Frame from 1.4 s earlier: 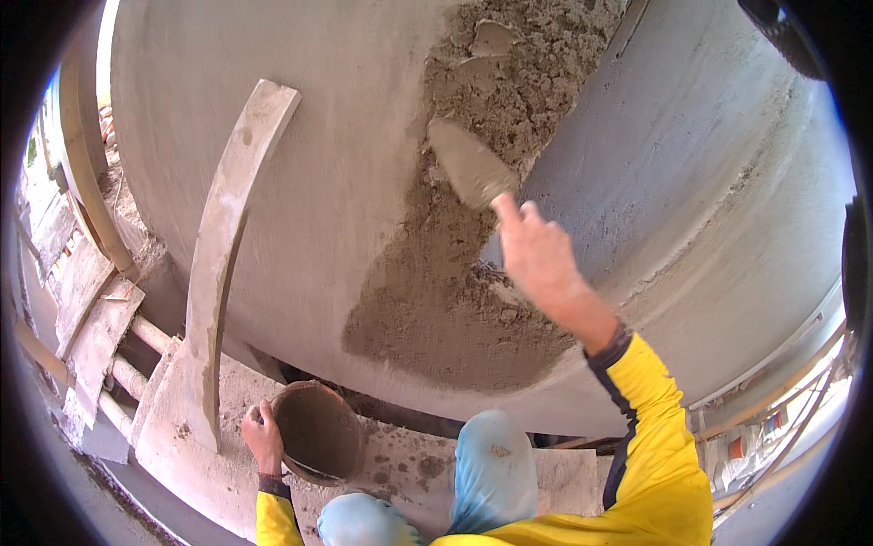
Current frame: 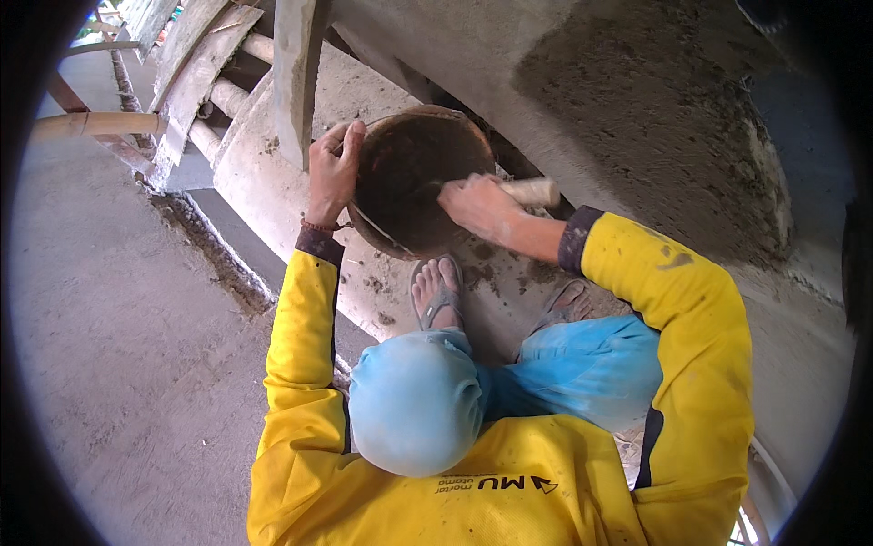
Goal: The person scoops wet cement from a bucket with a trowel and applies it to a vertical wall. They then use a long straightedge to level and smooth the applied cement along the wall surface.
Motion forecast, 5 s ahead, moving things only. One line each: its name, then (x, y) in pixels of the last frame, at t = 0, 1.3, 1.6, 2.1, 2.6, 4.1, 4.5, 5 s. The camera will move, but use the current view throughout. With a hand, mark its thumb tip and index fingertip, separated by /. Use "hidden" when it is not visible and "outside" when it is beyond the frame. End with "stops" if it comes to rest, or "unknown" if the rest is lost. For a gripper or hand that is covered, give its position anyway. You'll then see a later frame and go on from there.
pointed trowel with wooden handle: (450, 191) (614, 142) hidden (788, 107) hidden hidden hidden hidden
round cement bucket: (419, 182) (425, 173) (432, 168) (435, 166) (445, 172) (439, 177) (439, 168) (436, 169)
left hand: (359, 122)/(359, 137) (349, 122)/(354, 139) (356, 121)/(358, 139) (367, 117)/(370, 136) (392, 108)/(393, 121) (380, 116)/(383, 132) (384, 107)/(385, 125) (376, 112)/(379, 130)
right hand: (459, 198)/(456, 187) (654, 197)/(658, 134) unknown

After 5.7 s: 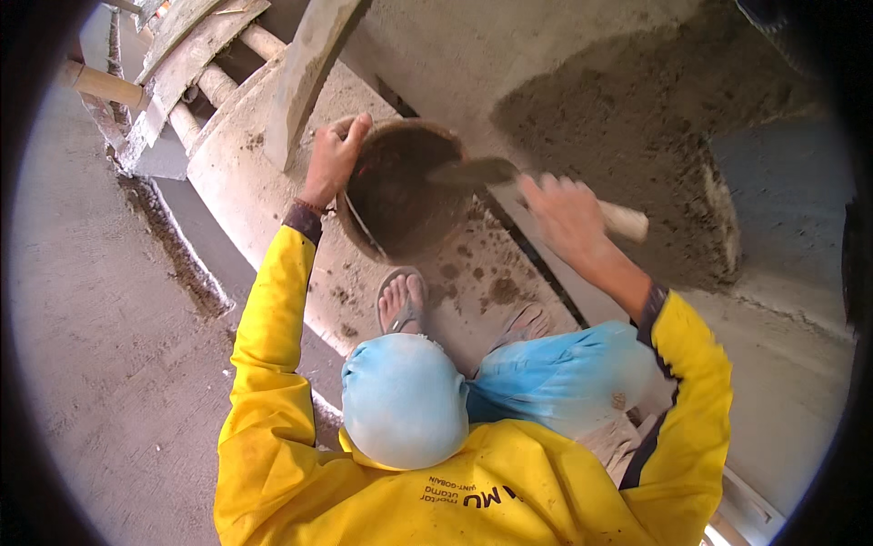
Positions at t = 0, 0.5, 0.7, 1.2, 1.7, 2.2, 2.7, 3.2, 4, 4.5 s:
pointed trowel with wooden handle: (518, 179) (448, 196) (434, 191) (457, 225) (505, 197) hidden hidden (713, 110) hidden hidden
round cement bucket: (405, 190) (401, 198) (414, 193) (445, 199) (427, 175) (436, 178) (438, 170) (431, 170) (438, 178) (438, 181)
left hand: (364, 115)/(361, 129) (370, 121)/(363, 130) (400, 112)/(385, 126) (444, 119)/(429, 132) (358, 122)/(356, 142) (407, 100)/(399, 113) (400, 104)/(396, 116) (388, 104)/(383, 120) (405, 106)/(400, 121) (403, 105)/(400, 119)
right hand: (538, 209)/(533, 184) (462, 211)/(450, 188) (438, 206)/(429, 178) (462, 248)/(459, 233) (525, 213)/(503, 221) unknown

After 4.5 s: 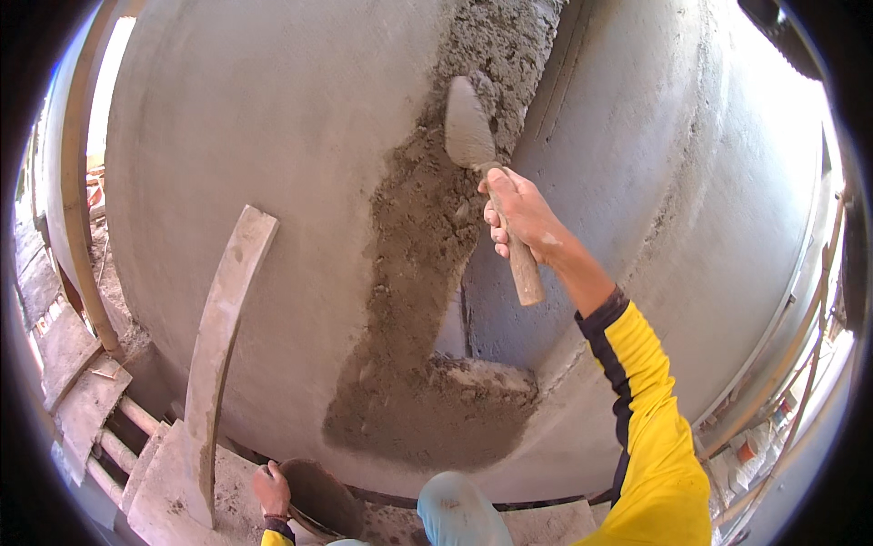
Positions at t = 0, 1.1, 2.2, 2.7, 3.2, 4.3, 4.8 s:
pointed trowel with wooden handle: (487, 171) (524, 123) (536, 138) (469, 284) (412, 402) (317, 491) (337, 508)
round cement bucket: (321, 501) (320, 502) (322, 500) (318, 501) (314, 505) (308, 514) (317, 504)
left hand: (271, 462)/(273, 472) (272, 464)/(275, 474) (273, 465)/(273, 473) (266, 467)/(268, 475) (256, 473)/(261, 482) (253, 479)/(255, 487) (266, 465)/(264, 476)
right hand: (491, 173)/(485, 192) (541, 149)/(557, 136) (544, 145)/(552, 165) (478, 302)/(484, 295) (421, 411)/(427, 397) (336, 497)/(325, 487) (349, 510)/(338, 495)

